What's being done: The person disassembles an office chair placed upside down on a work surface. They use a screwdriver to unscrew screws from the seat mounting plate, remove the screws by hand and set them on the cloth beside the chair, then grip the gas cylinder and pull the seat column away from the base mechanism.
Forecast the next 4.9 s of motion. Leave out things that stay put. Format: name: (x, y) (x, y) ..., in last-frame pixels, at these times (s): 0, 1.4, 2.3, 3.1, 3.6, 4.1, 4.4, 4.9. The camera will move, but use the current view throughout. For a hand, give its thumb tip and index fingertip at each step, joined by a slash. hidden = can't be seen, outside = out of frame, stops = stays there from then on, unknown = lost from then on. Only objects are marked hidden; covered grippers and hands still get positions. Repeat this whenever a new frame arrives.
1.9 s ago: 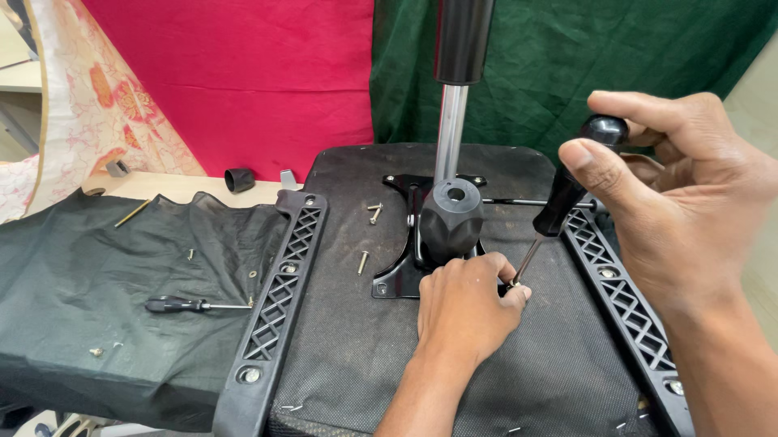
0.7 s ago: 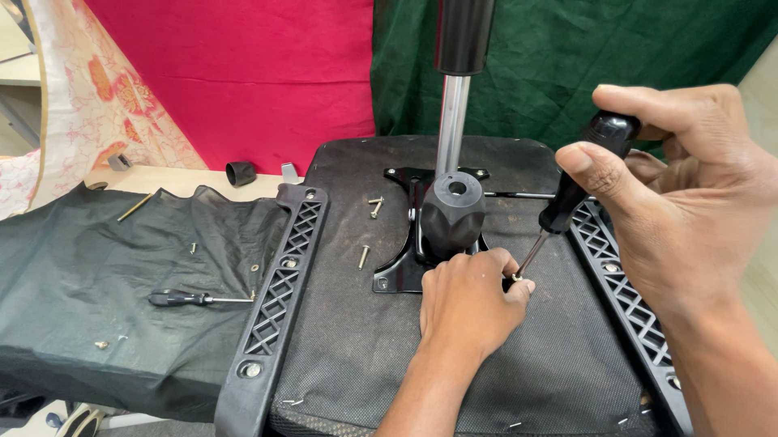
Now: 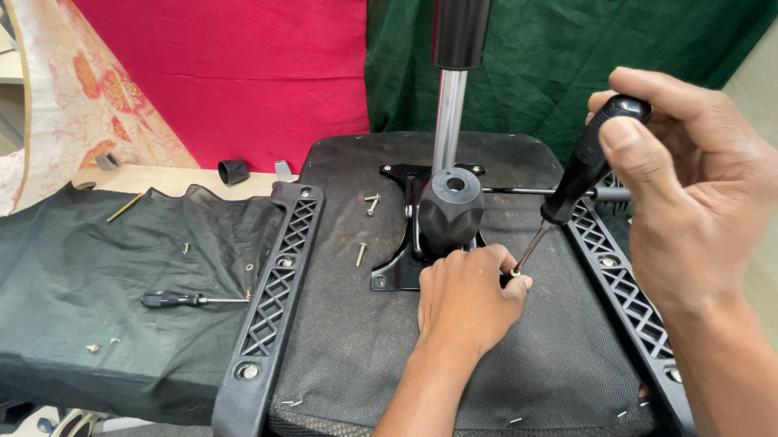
large black-handled screwdriver: (570, 188) (568, 196) (572, 196) (568, 193) (574, 195) (581, 195) (584, 199) (580, 193)
right hand: (606, 126)/(625, 84) (588, 140)/(624, 96) (594, 136)/(625, 85) (586, 137)/(619, 95) (607, 137)/(657, 91) (630, 139)/(666, 97) (616, 134)/(656, 106) (605, 136)/(649, 98)

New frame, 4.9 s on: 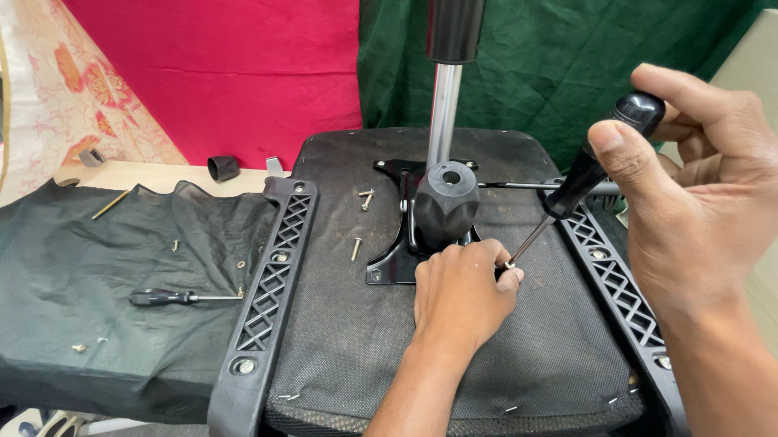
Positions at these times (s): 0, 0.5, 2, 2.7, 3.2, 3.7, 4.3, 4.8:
large black-handled screwdriver: (574, 185) (568, 183) (571, 177) (575, 177) (579, 178) (580, 179) (560, 180) (371, 311)
right hand: (599, 127)/(641, 91) (622, 119)/(645, 73) (592, 112)/(630, 63) (610, 114)/(637, 72) (604, 117)/(638, 70) (607, 121)/(641, 80) (659, 102)/(677, 68) (442, 305)/(438, 287)

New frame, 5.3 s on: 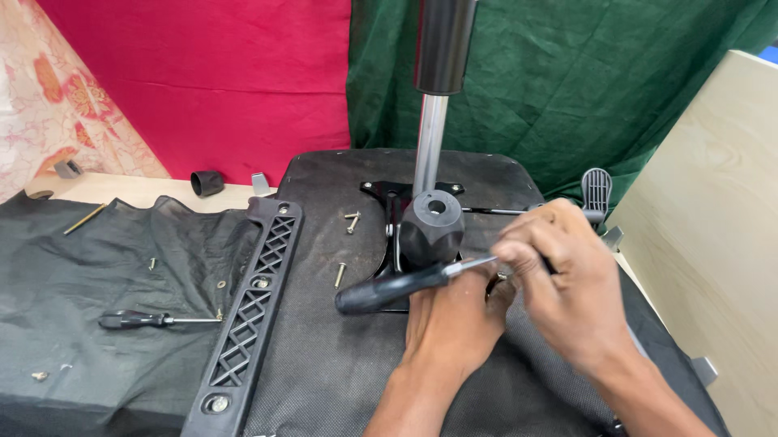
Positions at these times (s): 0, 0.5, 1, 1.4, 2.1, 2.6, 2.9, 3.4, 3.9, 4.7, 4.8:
large black-handled screwdriver: (423, 279) (553, 133) (545, 170) (570, 232) (624, 297) (651, 329) (672, 213) (470, 152) (469, 157) (462, 121) (429, 132)
brass-coloured screw: (501, 277) (469, 306) (381, 258) hidden hidden hidden hidden (372, 285) stops
left hand: (508, 291)/(493, 283) (482, 309)/(462, 320) (377, 264)/(355, 257) (377, 243)/(357, 234) (386, 250)/(377, 245) (394, 241)/(385, 243) (403, 227)/(395, 232) (458, 191)/(427, 145) (476, 171)/(444, 132) (472, 133)/(440, 132) (451, 133)/(420, 123)
right hand: (502, 248)/(506, 250) (580, 195)/(557, 211) (523, 171)/(516, 171) (575, 201)/(589, 191) (678, 393)/(697, 379) (652, 351)/(660, 344) (663, 180)/(652, 169) (452, 126)/(439, 126) (446, 139)/(433, 144) (438, 130)/(425, 106) (437, 115)/(425, 103)

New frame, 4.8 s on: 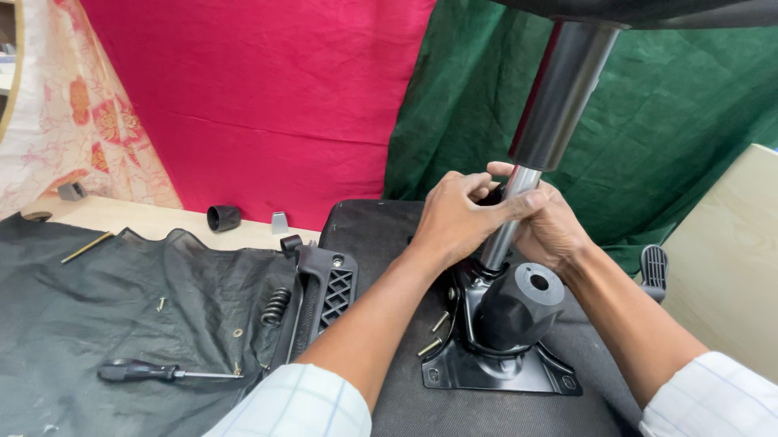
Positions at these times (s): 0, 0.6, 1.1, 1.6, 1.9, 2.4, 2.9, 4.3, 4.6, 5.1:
large black-handled screwdriver: (496, 194) (447, 171) (433, 175) (424, 174) stops
left hand: (540, 203)/(490, 185) (419, 228)/(421, 215) (422, 227)/(421, 220) (420, 226)/(419, 219) (420, 225)/(419, 218) (406, 232)/(416, 220) (410, 231)/(417, 221) (403, 230)/(417, 222) (409, 229)/(419, 221) (419, 233)/(419, 226)
right hand: (509, 180)/(492, 165) (448, 154)/(453, 138) (433, 149)/(440, 119) (428, 140)/(427, 115) (424, 139)/(425, 116) (427, 132)/(426, 109) (428, 128)/(426, 112) (429, 129)/(427, 109) (425, 136)/(427, 114) (436, 133)/(437, 109)

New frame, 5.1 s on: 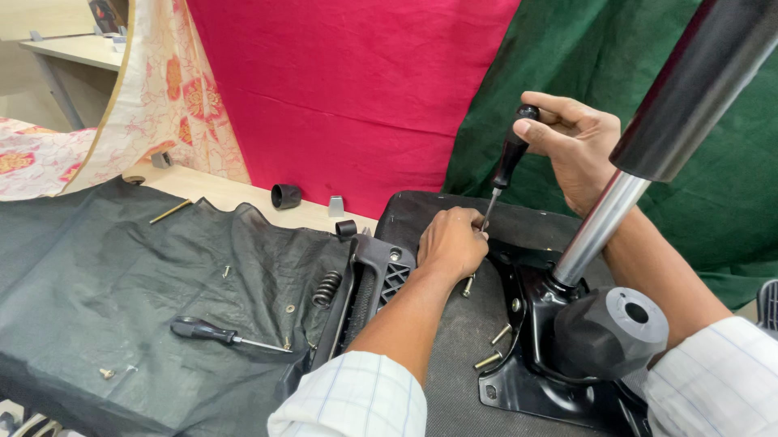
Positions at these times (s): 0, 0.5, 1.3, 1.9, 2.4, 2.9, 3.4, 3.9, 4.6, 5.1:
left hand: (484, 234)/(485, 226) (487, 235)/(481, 230) (491, 241)/(474, 230) (490, 240)/(469, 230) (492, 243)/(466, 228) (496, 242)/(475, 230) stops
right hand: (523, 124)/(526, 98) (538, 128)/(540, 103) (531, 126)/(536, 101) (528, 127)/(528, 97) (526, 128)/(527, 108) (524, 130)/(528, 103) (526, 128)/(531, 100) (533, 128)/(534, 103) (529, 123)/(531, 99) (533, 124)/(540, 102)

